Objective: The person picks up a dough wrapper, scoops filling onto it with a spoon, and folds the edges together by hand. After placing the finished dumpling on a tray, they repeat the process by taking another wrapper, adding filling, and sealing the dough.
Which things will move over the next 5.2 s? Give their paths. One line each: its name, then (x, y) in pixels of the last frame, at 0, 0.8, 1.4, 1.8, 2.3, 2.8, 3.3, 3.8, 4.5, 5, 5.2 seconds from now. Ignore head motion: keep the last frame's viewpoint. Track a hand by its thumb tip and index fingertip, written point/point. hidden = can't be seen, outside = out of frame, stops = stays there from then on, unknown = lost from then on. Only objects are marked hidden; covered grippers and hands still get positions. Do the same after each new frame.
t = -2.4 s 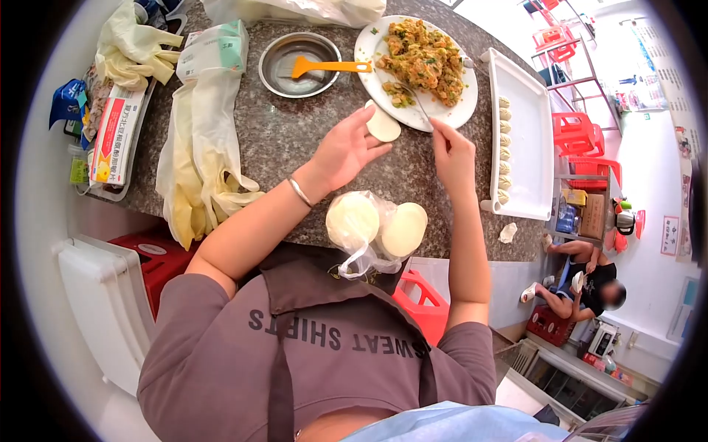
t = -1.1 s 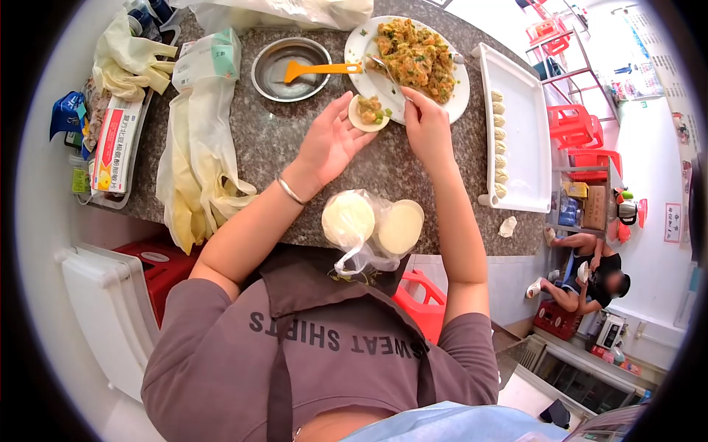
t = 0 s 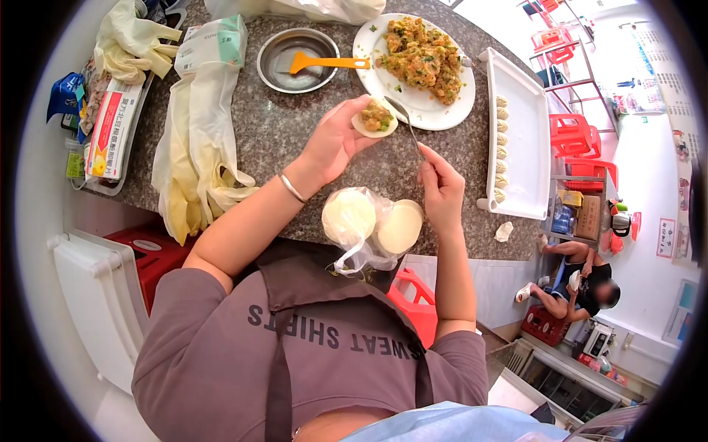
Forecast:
round dough wrapper (dumpling): (375, 117) (378, 120) (385, 117) (394, 119) (408, 126) (406, 130) (411, 139) (412, 138) (405, 137) (403, 142) (408, 142)
long metal spoon: (413, 134) (408, 144) (433, 123) (453, 128) stops
left hand: (360, 96)/(377, 102) (365, 97)/(387, 102) (381, 113)/(392, 102) (394, 128)/(398, 107) (397, 140)/(405, 119) (395, 136)/(405, 122) (398, 147)/(409, 137) (400, 143)/(408, 133) (402, 147)/(404, 127) (409, 149)/(410, 137) (401, 151)/(405, 143)
right hand: (423, 164)/(420, 145) (432, 167)/(424, 149) (447, 157)/(441, 141) (438, 134)/(439, 121) (418, 138)/(417, 128) (418, 138)/(418, 129) (419, 142)/(418, 140) (421, 143)/(425, 139) (419, 144)/(423, 141) stops

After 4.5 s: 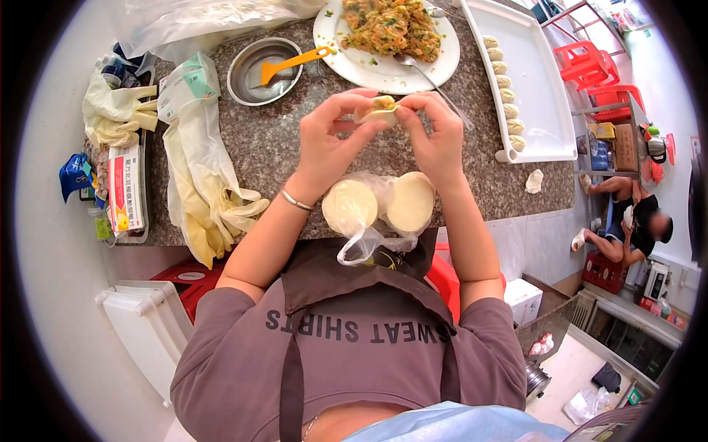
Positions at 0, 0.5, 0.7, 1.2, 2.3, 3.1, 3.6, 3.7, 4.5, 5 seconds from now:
round dough wrapper (dumpling): (378, 109) (377, 116) (384, 114) (382, 118) (388, 117) (385, 119) (384, 121) (386, 121) (388, 126) (390, 126)
left hand: (378, 122)/(373, 100) (383, 121)/(380, 108) (379, 126)/(380, 116) (381, 130)/(381, 102) (377, 127)/(381, 115) (380, 128)/(372, 102) (379, 124)/(378, 107) (379, 124)/(380, 111) (381, 126)/(379, 115) (378, 130)/(377, 119)

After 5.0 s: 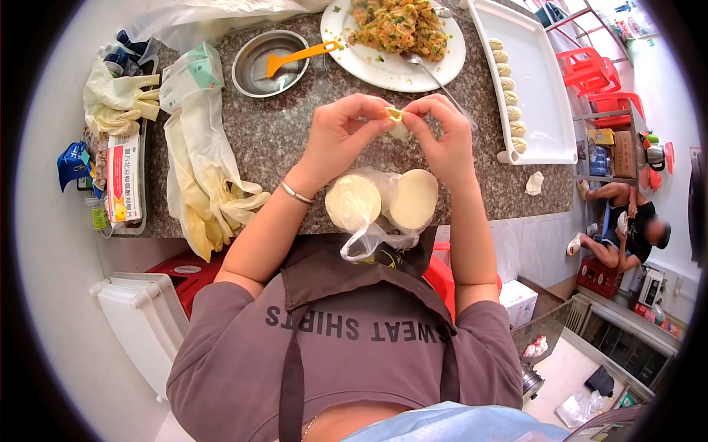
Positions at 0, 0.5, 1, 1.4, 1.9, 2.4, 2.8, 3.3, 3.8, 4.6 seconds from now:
round dough wrapper (dumpling): (396, 123) (395, 122) (397, 124) (395, 125) (398, 126) (399, 128) (395, 130) (385, 116) (378, 116) (378, 115)
left hand: (385, 126)/(384, 115) (386, 124)/(389, 115) (382, 125)/(386, 116) (384, 123)/(387, 114) (381, 121)/(385, 112) (383, 124)/(385, 113) (382, 124)/(386, 115) (376, 106)/(377, 98) (369, 106)/(376, 101) (365, 96)/(376, 86)
right hand: (405, 118)/(408, 114) (404, 115)/(407, 113) (407, 118)/(409, 114) (400, 120)/(403, 115) (407, 115)/(408, 115) (406, 117)/(407, 116) (398, 120)/(402, 116) (393, 107)/(394, 105) (386, 105)/(390, 103) (393, 103)/(397, 101)

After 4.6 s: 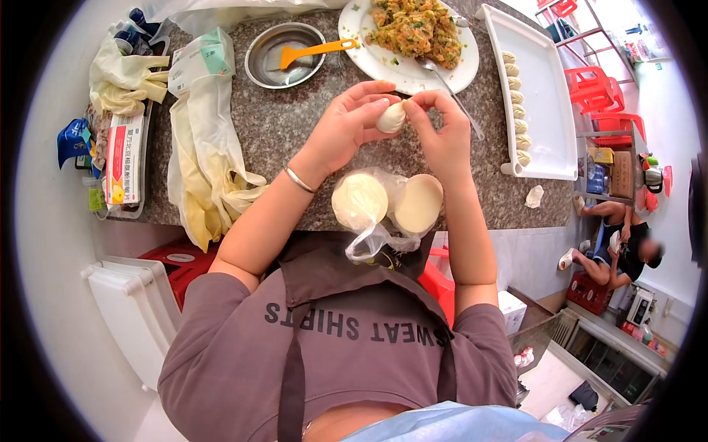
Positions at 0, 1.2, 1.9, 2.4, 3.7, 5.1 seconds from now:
round dough wrapper (dumpling): (392, 117) (397, 128) (393, 126) (382, 126) (387, 141) (383, 124)
crumpled white tissue: (534, 197) (534, 197) (534, 197) (534, 197) (412, 102) (405, 112)
left hand: (382, 97)/(393, 88) (391, 106)/(392, 95) (381, 107)/(384, 100) (380, 106)/(387, 97) (390, 114)/(413, 109) (380, 100)/(401, 99)
right hand: (408, 107)/(411, 105) (509, 166)/(516, 148) (182, 42)/(183, 39) (293, 50)/(281, 35) (431, 115)/(426, 97) (414, 118)/(404, 110)

